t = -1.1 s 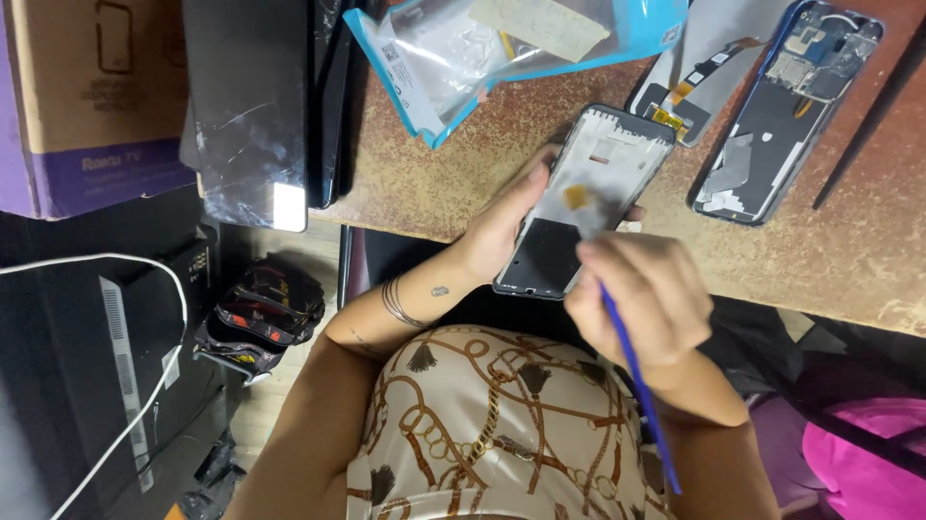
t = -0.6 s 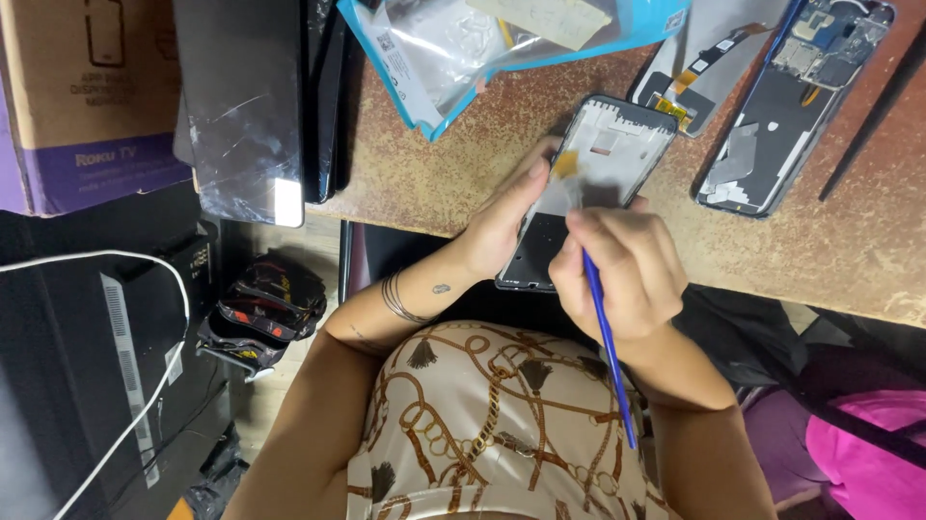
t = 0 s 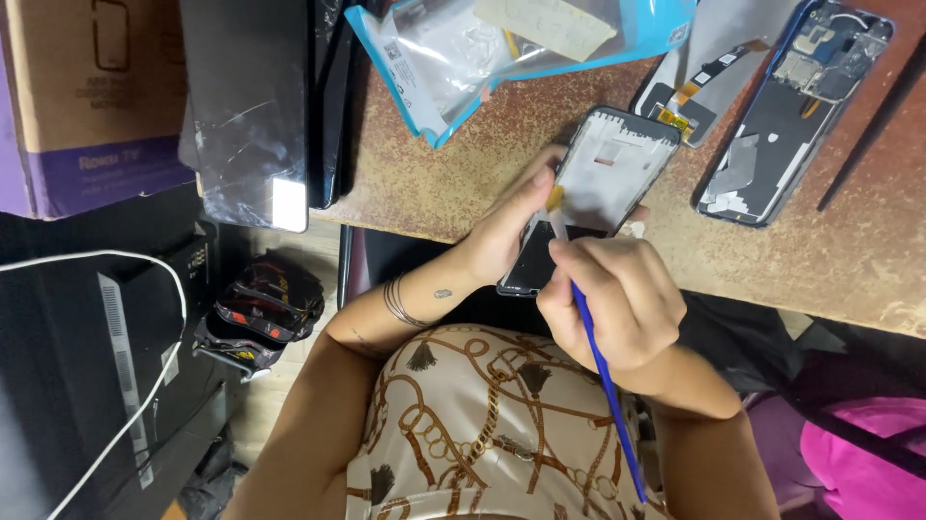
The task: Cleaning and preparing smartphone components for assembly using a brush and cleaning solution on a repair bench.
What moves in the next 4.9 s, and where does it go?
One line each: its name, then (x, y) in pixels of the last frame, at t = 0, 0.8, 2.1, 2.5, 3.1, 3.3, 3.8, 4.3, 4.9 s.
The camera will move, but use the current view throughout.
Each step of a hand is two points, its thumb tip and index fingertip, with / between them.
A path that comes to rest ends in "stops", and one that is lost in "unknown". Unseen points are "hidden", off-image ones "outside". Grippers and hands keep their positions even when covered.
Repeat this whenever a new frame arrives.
blue-handled paintbrush: (598, 351) (604, 358) (590, 358) (618, 340) (641, 309) (657, 356) (713, 326) (739, 343) (712, 318)
silver and black phone midframe: (589, 201) (590, 205) (589, 206) (579, 206) (583, 209) (592, 210) (599, 212) (597, 217) (595, 219)
left hand: (553, 167)/(608, 161) (552, 172)/(596, 151) (558, 171)/(612, 153) (540, 176)/(576, 150) (537, 179)/(579, 167) (545, 180)/(588, 169) (561, 177)/(595, 177) (564, 174)/(605, 175) (562, 175)/(603, 159)
right hand: (569, 254)/(554, 247) (574, 256)/(554, 252) (567, 264)/(550, 257) (596, 231)/(577, 227) (613, 216)/(601, 212) (610, 243)/(592, 238) (649, 233)/(643, 220) (638, 234)/(619, 236) (628, 235)/(625, 225)

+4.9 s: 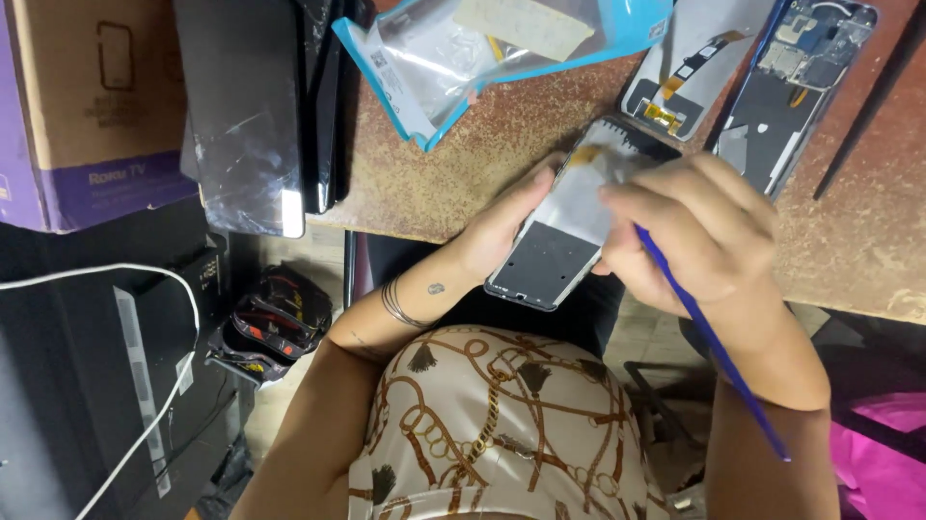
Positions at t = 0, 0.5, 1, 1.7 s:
blue-handled paintbrush: (689, 303) (687, 302) (691, 309) (712, 338)
left hand: (547, 171)/(588, 154) (541, 172)/(570, 156) (547, 173)/(579, 160) (550, 174)/(582, 172)
right hand: (605, 225)/(602, 215) (625, 213)/(600, 223) (618, 217)/(599, 221) (639, 240)/(624, 229)

